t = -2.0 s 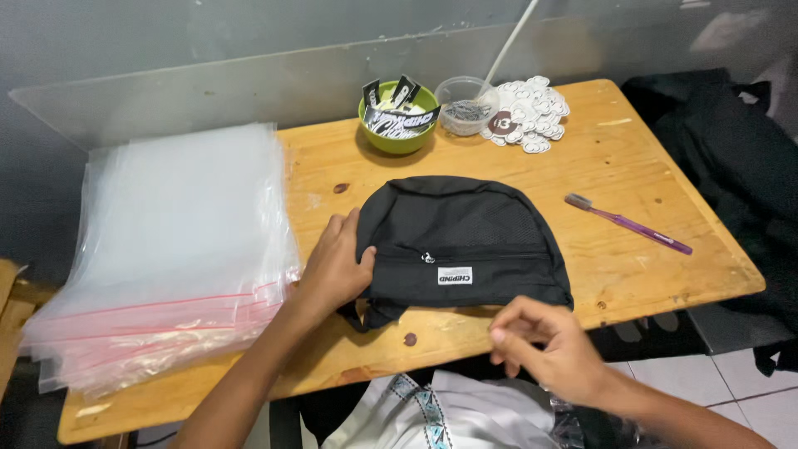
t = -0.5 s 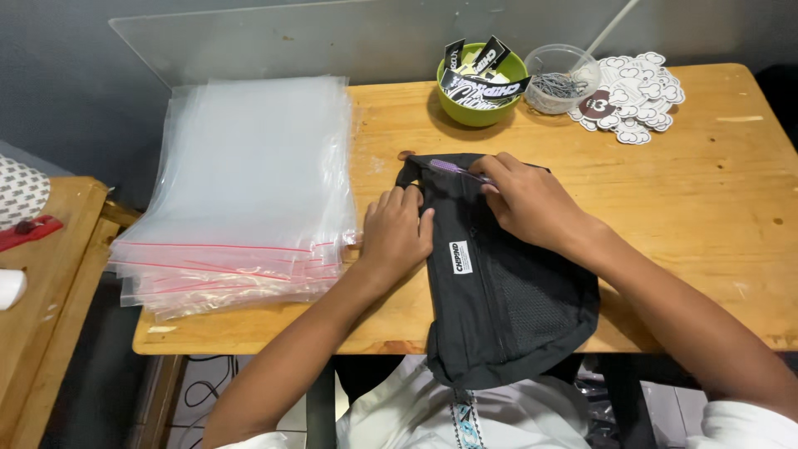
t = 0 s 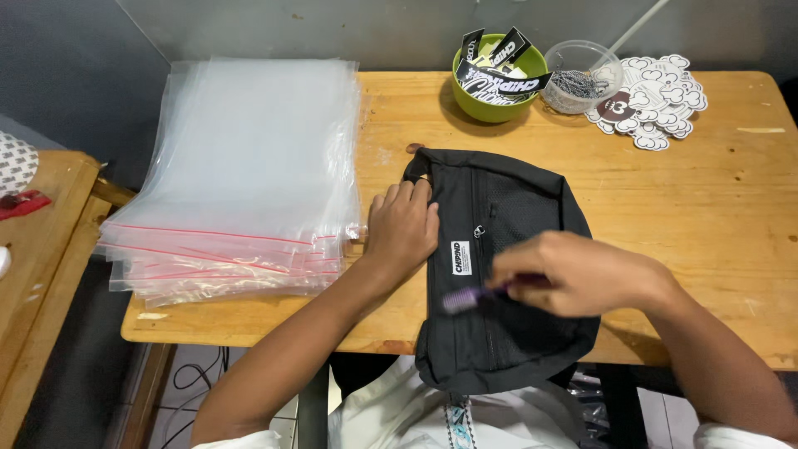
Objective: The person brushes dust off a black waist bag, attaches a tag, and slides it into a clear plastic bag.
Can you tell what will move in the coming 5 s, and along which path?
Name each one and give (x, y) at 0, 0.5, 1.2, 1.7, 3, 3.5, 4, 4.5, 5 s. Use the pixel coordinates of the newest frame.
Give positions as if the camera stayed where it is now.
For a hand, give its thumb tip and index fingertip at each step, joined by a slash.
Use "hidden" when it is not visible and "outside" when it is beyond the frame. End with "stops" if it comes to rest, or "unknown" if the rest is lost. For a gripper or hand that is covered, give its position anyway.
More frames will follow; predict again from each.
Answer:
black waist bag: (501, 259) (502, 271) (503, 261) (494, 271) (499, 265) (505, 267) (503, 273) (500, 276) (497, 269)
purple toothbrush: (499, 289) (488, 224) (500, 374) (471, 223) (481, 172) (513, 179) (565, 200) (619, 322) (518, 416)
left hand: (436, 208)/(426, 200) (438, 207)/(426, 203) (435, 205)/(427, 200) (433, 216)/(432, 197) (434, 215)/(431, 192) (481, 251)/(496, 223) (480, 254)/(508, 227) stops
right hand: (507, 291)/(498, 299) (498, 237)/(492, 231) (518, 373)/(500, 380) (485, 238)/(478, 223) (497, 178)/(490, 173) (531, 190)/(519, 184) (591, 227)/(578, 199) (654, 331)/(657, 338) (534, 405)/(541, 408)

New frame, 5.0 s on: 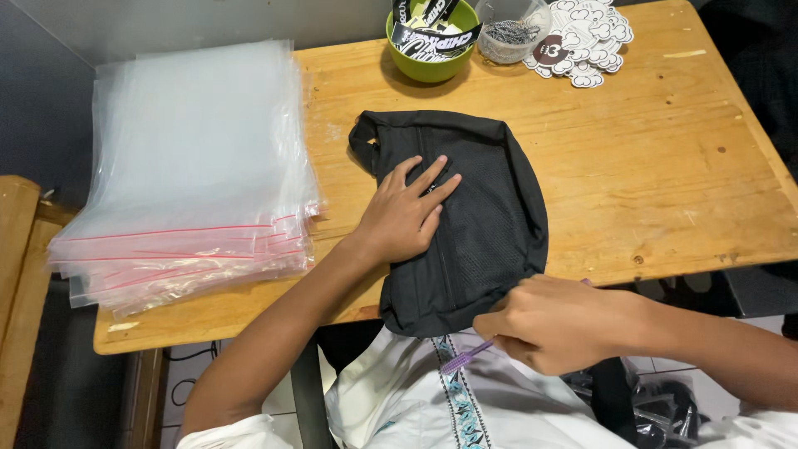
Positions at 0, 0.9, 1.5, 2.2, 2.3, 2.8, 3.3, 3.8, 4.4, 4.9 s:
purple toothbrush: (486, 345) (521, 193) (498, 302) (448, 307) (455, 332) (478, 272) (523, 228) (491, 137) (535, 161) (572, 241)
left hand: (439, 211)/(458, 178) (432, 204)/(451, 170) (411, 205)/(434, 172) (382, 192)/(407, 158) (385, 193)/(407, 160) (389, 198)/(411, 171) (445, 215)/(449, 170) (453, 236)/(467, 196) stops
right hand: (504, 337)/(512, 339) (543, 209)/(537, 199) (509, 299)/(517, 304) (457, 306)/(460, 306) (470, 327)/(471, 329) (497, 280)/(509, 278) (541, 241)/(539, 230) (502, 143)/(502, 132) (558, 180)/(555, 170) (584, 256)/(571, 230)

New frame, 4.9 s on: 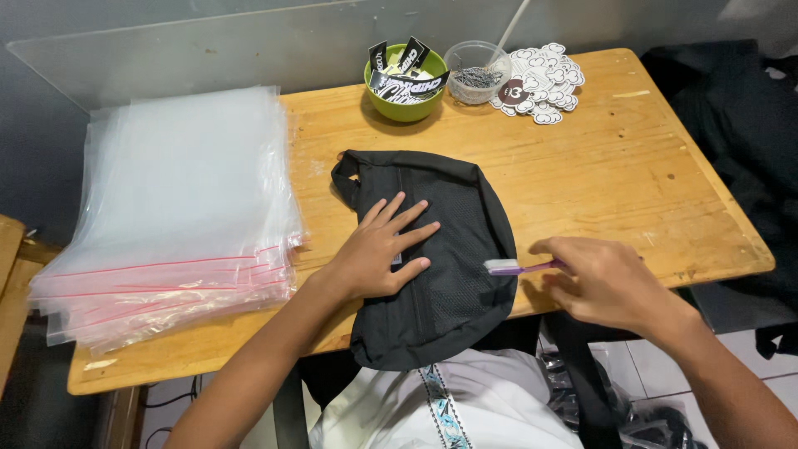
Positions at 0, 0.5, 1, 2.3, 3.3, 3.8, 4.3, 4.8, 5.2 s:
black waist bag: (436, 258) (433, 259) (434, 206) (438, 235) (439, 235) (444, 232) stops
purple toothbrush: (539, 266) (529, 191) (510, 130) (420, 162) (418, 163) (433, 303) (448, 307) (490, 313) (576, 225)
left hand: (426, 263)/(439, 227) (376, 224)/(418, 212) (395, 197)/(388, 194) (392, 195)/(374, 197) (378, 198)/(382, 179) (377, 198)/(384, 187) (377, 202)/(384, 184) (449, 267)/(457, 222) (448, 270)/(459, 228)
right hand: (551, 279)/(537, 255) (543, 211)/(532, 201) (504, 150)/(503, 144) (431, 175)/(429, 163) (442, 173)/(428, 162) (464, 306)/(445, 303) (482, 308)/(460, 315) (531, 309)/(498, 315) (614, 248)/(593, 236)

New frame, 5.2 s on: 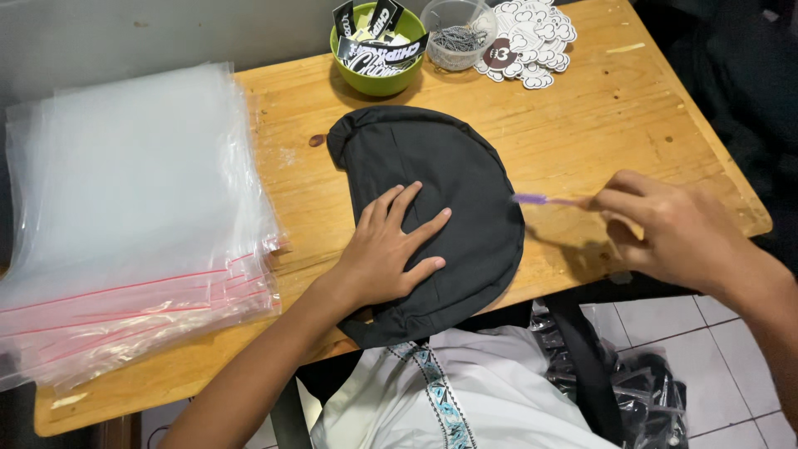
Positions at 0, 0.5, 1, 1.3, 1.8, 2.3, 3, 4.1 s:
purple toothbrush: (574, 202) (490, 144) (409, 112) (495, 107) (446, 127) (452, 96) (542, 321) (401, 178)
left hand: (440, 261)/(448, 214) (438, 263)/(446, 219) (437, 264)/(445, 220) (437, 265)/(445, 221) (438, 265)/(446, 222) (438, 265)/(447, 221) (438, 261)/(444, 210) (323, 181)/(335, 150)
right hand: (614, 226)/(591, 213) (509, 163)/(501, 152) (438, 125)/(414, 119) (525, 134)/(507, 123) (471, 135)/(458, 133) (479, 116)/(464, 106) (561, 319)/(541, 331) (401, 208)/(416, 192)

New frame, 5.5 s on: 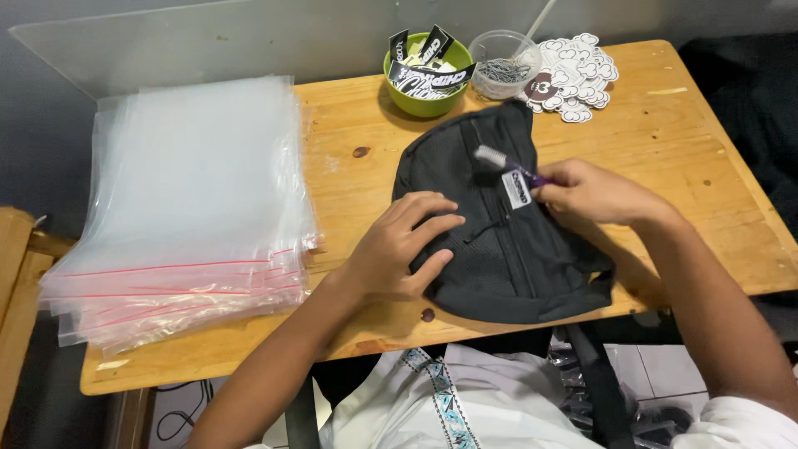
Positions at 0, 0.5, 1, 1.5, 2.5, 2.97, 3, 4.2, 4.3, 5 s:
black waist bag: (493, 227) (471, 222) (462, 219) (465, 222) (462, 212) (468, 223) (469, 223) (454, 228) stops
purple toothbrush: (526, 175) (517, 185) (483, 257) (511, 303) (674, 168) stops
brown skull-and-crossbones tag: (540, 87) (540, 87) (540, 87) (540, 87) (540, 87) (540, 87) (540, 87) (540, 87) (540, 87) (576, 76)
left hand: (448, 249)/(459, 223) (421, 268)/(416, 263) (407, 256)/(408, 253) (396, 267)/(393, 262) (521, 251)/(525, 239) (508, 225)/(508, 217) (501, 217)/(501, 210) (508, 94)/(510, 93) (535, 96)/(535, 98) (516, 179)/(517, 160)
right hand: (534, 193)/(539, 205) (521, 202)/(524, 193) (507, 267)/(494, 251) (540, 312)/(531, 297) (652, 193)/(672, 170) (536, 231)/(542, 227) (530, 223)/(536, 218) outside (624, 0)/outside (602, 80)/(603, 77)

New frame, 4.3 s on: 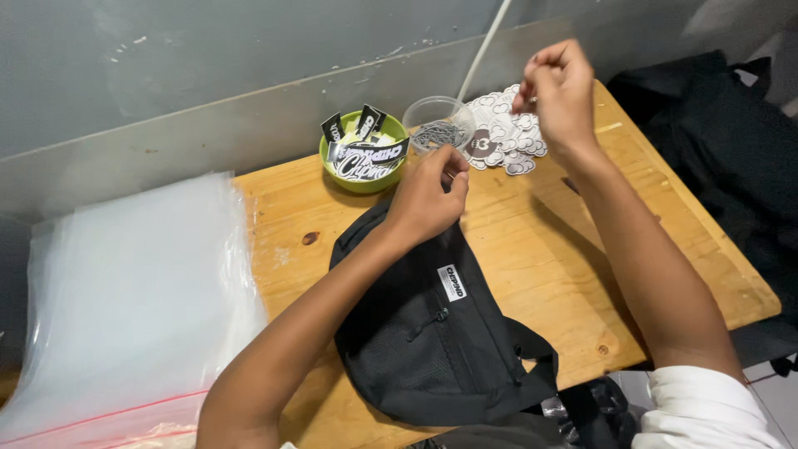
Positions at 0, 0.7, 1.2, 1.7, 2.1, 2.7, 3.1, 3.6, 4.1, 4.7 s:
brown skull-and-crossbones tag: (480, 143) (502, 145) (398, 279) (373, 265) (392, 283) stops
small metal safety pin: hidden hidden (445, 246) (410, 257) (435, 238) (421, 261) (421, 270) (421, 273) stops
left hand: (463, 174)/(464, 175) (454, 269)/(453, 247) (414, 288)/(414, 301) (391, 277)/(394, 284) (412, 296)/(414, 303) (404, 290)/(411, 296) stops
right hand: (531, 71)/(536, 65) (524, 150)/(526, 146) (434, 261)/(431, 248) (430, 261)/(407, 254) (438, 240)/(436, 242) (431, 266)/(426, 231) (424, 271)/(416, 265) (424, 275)/(416, 271) (425, 275)/(416, 273) (422, 280)/(415, 279)

